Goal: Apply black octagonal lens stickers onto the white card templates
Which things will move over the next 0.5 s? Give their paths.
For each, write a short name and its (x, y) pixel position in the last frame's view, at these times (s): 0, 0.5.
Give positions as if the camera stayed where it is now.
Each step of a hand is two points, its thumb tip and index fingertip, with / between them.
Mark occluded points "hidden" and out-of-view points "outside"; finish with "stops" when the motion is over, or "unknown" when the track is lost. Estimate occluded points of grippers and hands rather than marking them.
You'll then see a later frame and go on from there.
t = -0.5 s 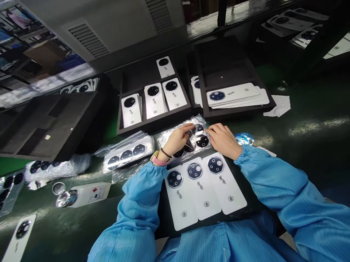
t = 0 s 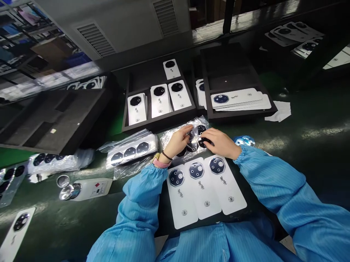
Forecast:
right hand: (204, 140)/(197, 138) (196, 151)/(195, 126)

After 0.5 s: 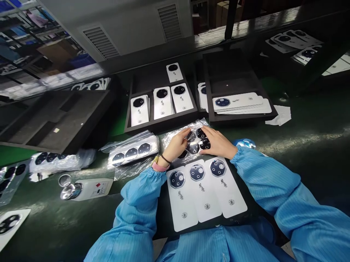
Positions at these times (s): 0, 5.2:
left hand: (184, 139)/(193, 130) (178, 261)/(197, 241)
right hand: (197, 153)/(197, 128) (215, 157)/(214, 164)

